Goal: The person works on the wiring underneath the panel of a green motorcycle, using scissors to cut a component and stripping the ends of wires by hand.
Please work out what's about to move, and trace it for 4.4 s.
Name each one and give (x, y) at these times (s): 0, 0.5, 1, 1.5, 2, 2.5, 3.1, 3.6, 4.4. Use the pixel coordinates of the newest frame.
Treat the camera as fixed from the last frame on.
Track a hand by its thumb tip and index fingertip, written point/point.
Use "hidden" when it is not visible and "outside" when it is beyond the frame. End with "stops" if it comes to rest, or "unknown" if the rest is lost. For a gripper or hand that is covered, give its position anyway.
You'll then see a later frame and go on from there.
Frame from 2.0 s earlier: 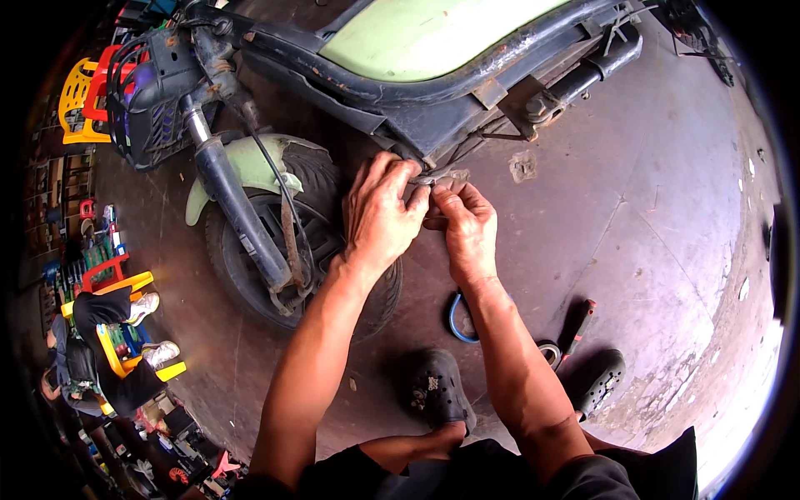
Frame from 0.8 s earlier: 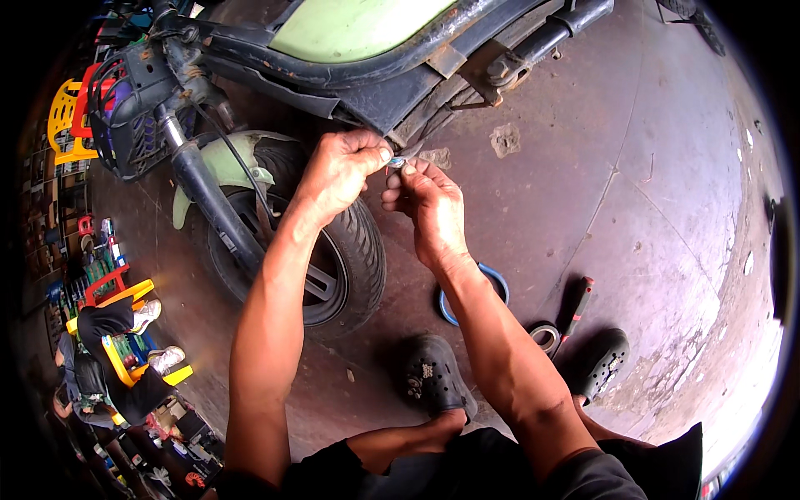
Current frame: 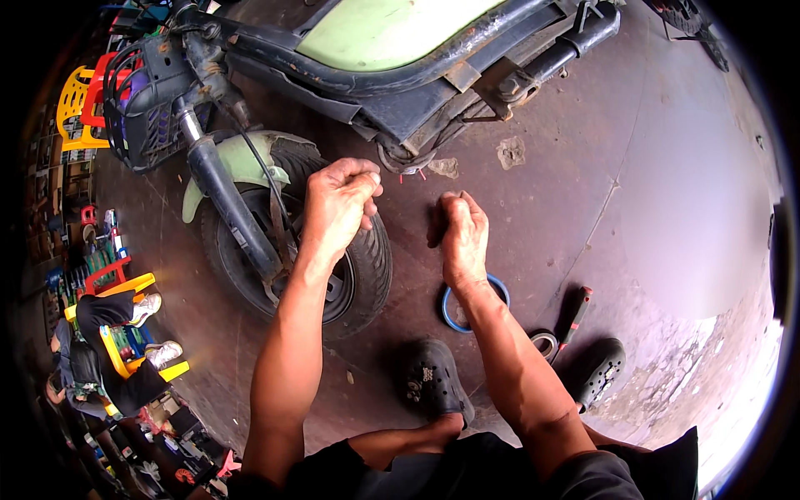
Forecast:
blue-handled scissors: (465, 290) (465, 290) (453, 272) (452, 270) (336, 443) outside hidden hidden hidden
left hand: (377, 175)/(378, 170) (382, 170)/(385, 164) (474, 325)/(449, 310) (447, 305)/(428, 293) (305, 483)/(302, 450) outside unknown
right hand: (449, 191)/(437, 207) (424, 177)/(421, 189) (480, 150)/(484, 162) (523, 150)/(527, 153) (704, 439)/(700, 438) unknown

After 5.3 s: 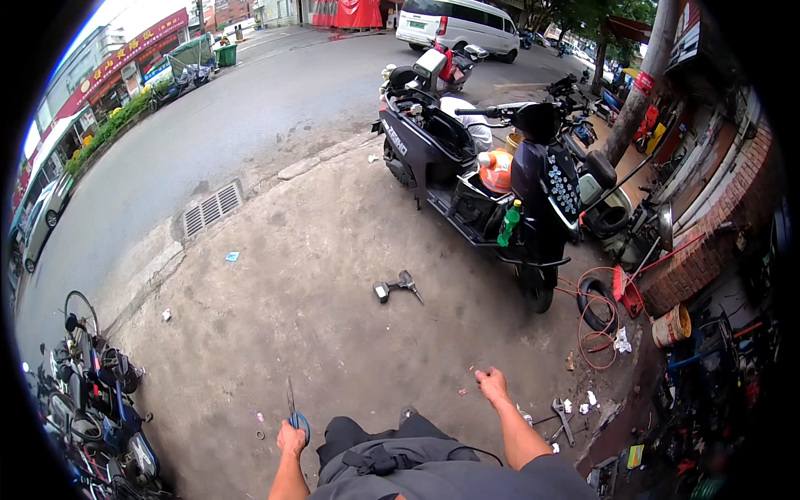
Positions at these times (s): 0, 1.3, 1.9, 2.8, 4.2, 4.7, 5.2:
blue-handled scissors: (294, 414) hidden (273, 122) (336, 93) (465, 82) (476, 80) (484, 79)
left hand: (294, 434)/(288, 430) (251, 227)/(248, 230) (275, 125)/(272, 126) (337, 95)/(335, 96) (462, 81)/(462, 83) (454, 88)/(454, 88) (483, 78)/(482, 79)
right hand: (474, 374)/(477, 377) (359, 153)/(365, 158) (338, 146)/(343, 152) (379, 125)/(378, 126) (471, 107)/(470, 107) (511, 89)/(512, 91) (515, 99)/(515, 102)

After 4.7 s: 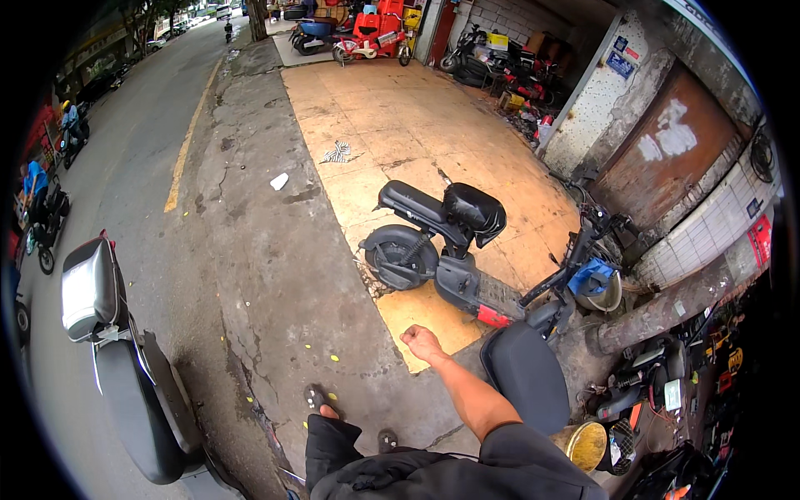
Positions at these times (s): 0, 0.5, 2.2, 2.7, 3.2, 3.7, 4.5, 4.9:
blue-handled scissors: (268, 426) (206, 311) (357, 104) (414, 77) (439, 79) (453, 79) (499, 90) (499, 98)
left hand: (287, 497)/outside (206, 320)/(207, 323) (356, 105)/(354, 104) (411, 78)/(409, 78) (438, 78)/(436, 78) (454, 79)/(451, 78) (498, 86)/(497, 87) (500, 99)/(499, 99)
right hand: (401, 340)/(405, 341) (377, 301)/(384, 307) (457, 122)/(457, 126) (465, 113)/(465, 116) (495, 114)/(493, 114) (504, 99)/(504, 102) (512, 105)/(511, 108) (517, 131)/(516, 131)

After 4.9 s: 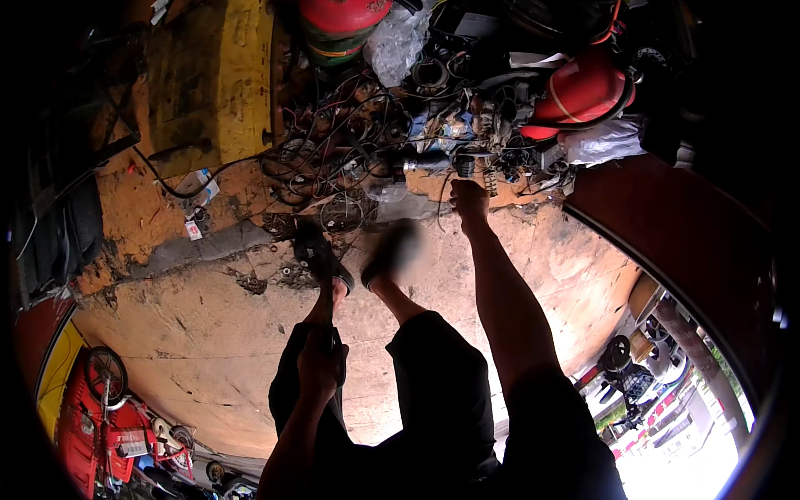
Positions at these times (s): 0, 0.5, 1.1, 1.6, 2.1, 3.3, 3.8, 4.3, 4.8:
blue-handled scissors: (335, 344) (330, 294) (305, 348) hidden hidden hidden hidden hidden hidden
short piece of black cable: hidden (468, 125) (549, 179) hidden hidden hidden hidden hidden hidden
left hand: (347, 346)/(330, 335) (336, 327)/(323, 303) (342, 396)/(319, 373) unknown
right hand: (451, 185)/(452, 190) (457, 125)/(469, 136) (557, 182)/(541, 176) unknown

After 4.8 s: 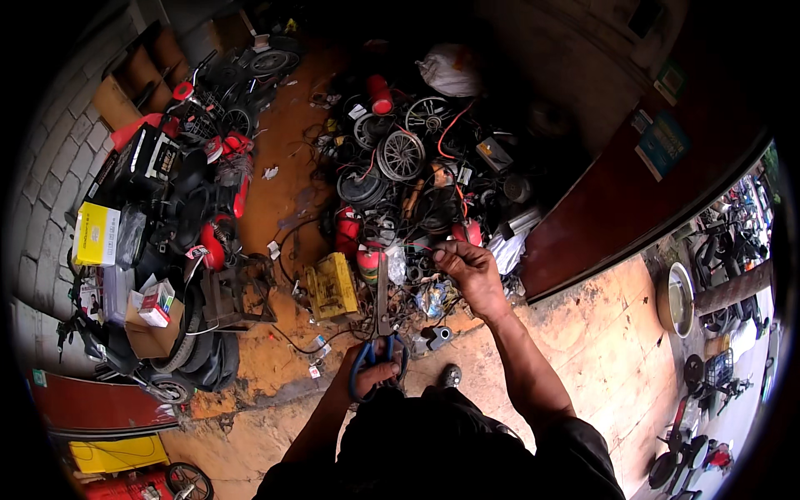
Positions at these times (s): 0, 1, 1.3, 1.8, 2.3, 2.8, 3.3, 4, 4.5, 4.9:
blue-handled scissors: (381, 329) (408, 328) (410, 328) (409, 333) (403, 323) (398, 300) (404, 306) (413, 301) (383, 291) (428, 308)
short piece of black cable: (436, 249) (440, 252) (442, 259) (447, 259) (439, 268) (441, 273) (447, 266) (455, 275) (458, 269) (464, 263)
left hand: (397, 364)/(395, 352) (415, 366)/(419, 350) (416, 368)/(420, 353) (412, 371)/(417, 357) (406, 358)/(411, 344) (393, 325)/(389, 305) (407, 323)/(403, 312) (410, 318)/(409, 297) (406, 320)/(408, 305) (412, 317)/(424, 317)
right hand: (440, 254)/(433, 254) (444, 258)/(439, 259) (445, 264)/(440, 263) (447, 266)/(444, 266) (439, 276)/(436, 275) (445, 280)/(440, 278) (454, 270)/(449, 270) (456, 281)/(453, 279) (465, 274)/(459, 274) (465, 269)/(458, 270)

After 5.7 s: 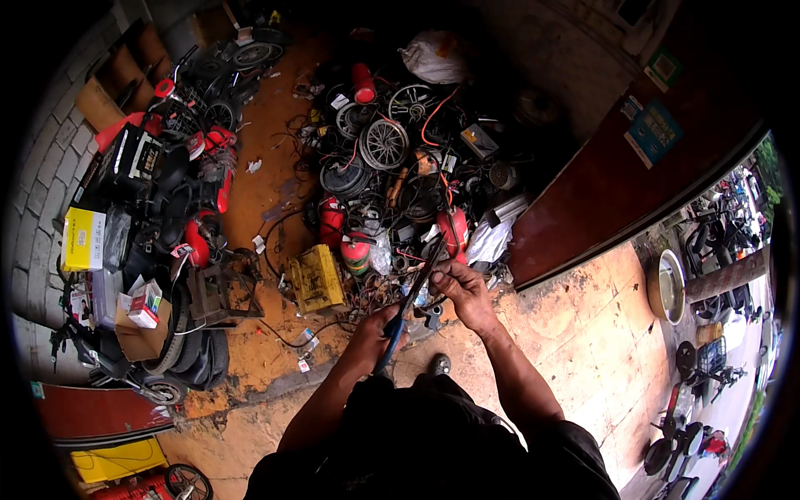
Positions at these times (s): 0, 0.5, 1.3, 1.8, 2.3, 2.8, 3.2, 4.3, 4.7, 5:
blue-handled scissors: (408, 305) (397, 301) (396, 311) (393, 267) (351, 227) outside outside outside outside outside
short piece of black cable: (438, 271) (430, 280) (421, 291) (424, 248) (408, 227) (373, 451) outside outside outside outside
left hand: (407, 334)/(403, 324) (385, 329)/(381, 302) (369, 341)/(366, 305) (371, 279)/(372, 258) (382, 241)/(369, 235) (360, 475)/(342, 479) outside outside outside outside
right hand: (435, 277)/(428, 277) (425, 287)/(417, 281) (417, 300)/(446, 272) (428, 253)/(432, 248) (409, 227)/(417, 235) (382, 449)/(376, 441) outside outside outside outside

